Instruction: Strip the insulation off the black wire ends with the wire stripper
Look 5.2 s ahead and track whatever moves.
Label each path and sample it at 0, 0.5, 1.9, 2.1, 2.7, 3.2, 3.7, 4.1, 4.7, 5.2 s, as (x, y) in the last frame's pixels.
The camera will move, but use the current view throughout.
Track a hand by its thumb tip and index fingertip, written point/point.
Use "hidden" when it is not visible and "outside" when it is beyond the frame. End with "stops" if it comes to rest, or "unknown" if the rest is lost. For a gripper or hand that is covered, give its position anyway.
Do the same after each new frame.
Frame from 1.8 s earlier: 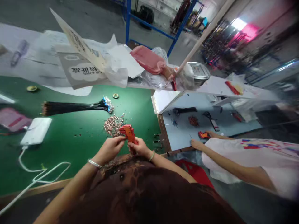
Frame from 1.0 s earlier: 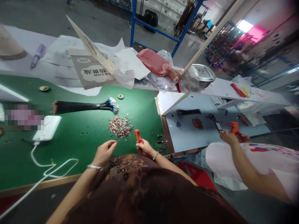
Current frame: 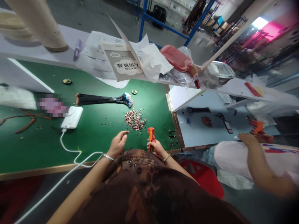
orange and red wire stripper: (151, 135) (144, 130) (143, 132) (142, 132) (148, 129) (148, 138) (149, 139) (148, 139) (145, 135) (142, 132)
thin black wire: (128, 133) (130, 133) (137, 135) (137, 135) (124, 134) hidden hidden hidden (129, 129) (130, 127)
left hand: (127, 135)/(128, 133) (131, 136)/(131, 136) (138, 138)/(140, 139) (138, 137)/(138, 138) (124, 136)/(125, 137) (131, 137)/(131, 139) (121, 139)/(120, 141) (124, 136)/(125, 135) (129, 130)/(128, 132) (129, 128)/(130, 129)
right hand: (147, 143)/(148, 140) (140, 143)/(138, 136) (139, 140)/(140, 140) (138, 140)/(140, 141) (144, 135)/(144, 133) (145, 146)/(147, 144) (146, 145)/(147, 144) (145, 145)/(147, 144) (141, 145)/(138, 141) (139, 142)/(136, 140)

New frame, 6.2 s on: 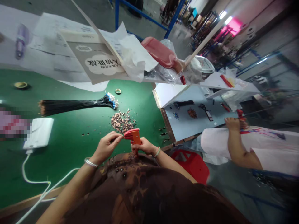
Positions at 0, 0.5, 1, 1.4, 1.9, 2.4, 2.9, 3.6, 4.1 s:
orange and red wire stripper: (135, 137) (143, 134) (142, 135) (142, 135) (138, 136) (135, 138) (134, 139) (134, 137) (132, 136)
thin black wire: (122, 136) (110, 136) (107, 129) (103, 131) (121, 129) (120, 137) (121, 138) (120, 135) (117, 136)
left hand: (123, 137)/(123, 139) (110, 138)/(109, 138) (103, 132)/(102, 127) (97, 132)/(99, 131) (123, 139)/(123, 130) (120, 140)/(121, 139) (122, 140)/(123, 141) (120, 138)/(122, 136) (117, 136)/(118, 139)
right hand: (133, 147)/(133, 148) (140, 142)/(139, 145) (139, 142)/(138, 146) (138, 143)/(138, 147) (134, 145)/(135, 149) (132, 150)/(130, 149) (132, 150)/(130, 149) (130, 146)/(132, 148) (129, 146)/(130, 148)

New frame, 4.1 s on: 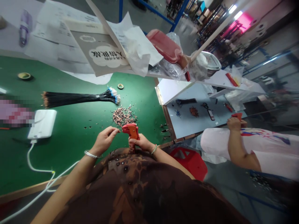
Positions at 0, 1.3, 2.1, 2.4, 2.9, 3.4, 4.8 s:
orange and red wire stripper: (133, 131) (136, 131) (140, 129) (137, 131) stops
right hand: (130, 141)/(131, 142) (134, 140)/(133, 143) (138, 137)/(134, 139) (137, 141)/(132, 141) (135, 140)/(133, 142) (136, 139)/(133, 142) (132, 140)/(135, 141)

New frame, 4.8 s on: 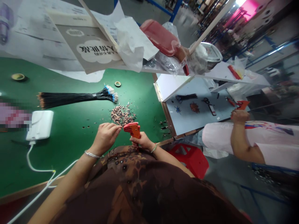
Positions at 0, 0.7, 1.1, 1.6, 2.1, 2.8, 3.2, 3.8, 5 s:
orange and red wire stripper: (135, 130) (138, 123) (134, 128) (131, 126) (129, 137) (131, 136) (132, 129) (131, 131) (130, 131)
thin black wire: (121, 128) (123, 130) (122, 137) (111, 138) (117, 135) (104, 146) (114, 132) (117, 131) (118, 131)
left hand: (120, 130)/(121, 129) (122, 131)/(122, 132) (121, 139)/(121, 141) (111, 139)/(111, 140) (117, 137)/(117, 137) (107, 133)/(110, 133) (113, 134)/(114, 134) (117, 134)/(117, 133) (119, 134)/(118, 136)
right hand: (130, 139)/(133, 139) (131, 132)/(131, 130) (128, 137)/(130, 135) (131, 134)/(133, 132) (132, 138)/(132, 131) (138, 141)/(137, 137) (135, 142)/(126, 136) (134, 146)/(124, 139) (131, 143)/(127, 144)

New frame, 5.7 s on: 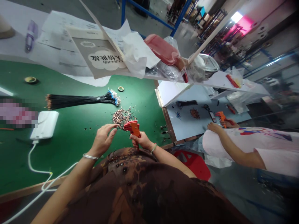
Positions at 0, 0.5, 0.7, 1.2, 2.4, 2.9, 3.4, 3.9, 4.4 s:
thin black wire: (117, 128) (119, 130) (119, 131) (119, 130) (120, 131) stops
left hand: (116, 130)/(118, 126) (119, 131)/(120, 133) (119, 132)/(120, 133) (118, 133)/(119, 132) (119, 134)/(121, 133) stops
right hand: (131, 136)/(132, 137) (131, 142)/(128, 142) (132, 142)/(128, 141) (134, 144)/(129, 141) (134, 139)/(127, 143) (138, 136)/(128, 143) (140, 134)/(131, 145) (140, 133)/(133, 144) (135, 137)/(133, 142)

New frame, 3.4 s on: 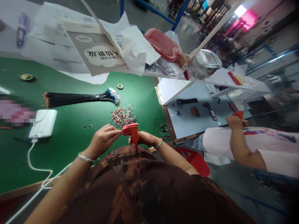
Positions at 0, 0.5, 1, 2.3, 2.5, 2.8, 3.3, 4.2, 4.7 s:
orange and red wire stripper: (133, 132) (134, 131) (134, 130) (127, 139) stops
thin black wire: (121, 132) (122, 131) (121, 131) (117, 135) (121, 136) (122, 137) (122, 139) (119, 139) (119, 139)
left hand: (121, 134)/(123, 134) (121, 133)/(122, 133) (120, 133)/(122, 134) (118, 136)/(118, 138) (122, 138)/(122, 138) (122, 141)/(123, 139) (122, 141)/(124, 141) (119, 140)/(119, 142) (121, 139)/(120, 141)
right hand: (139, 132)/(130, 144) (140, 132)/(133, 143) (134, 135)/(133, 141) (125, 133)/(124, 134) (124, 133)/(125, 139) (123, 136)/(124, 141) (123, 136)/(124, 140) (131, 128)/(131, 123) (133, 130)/(133, 129)

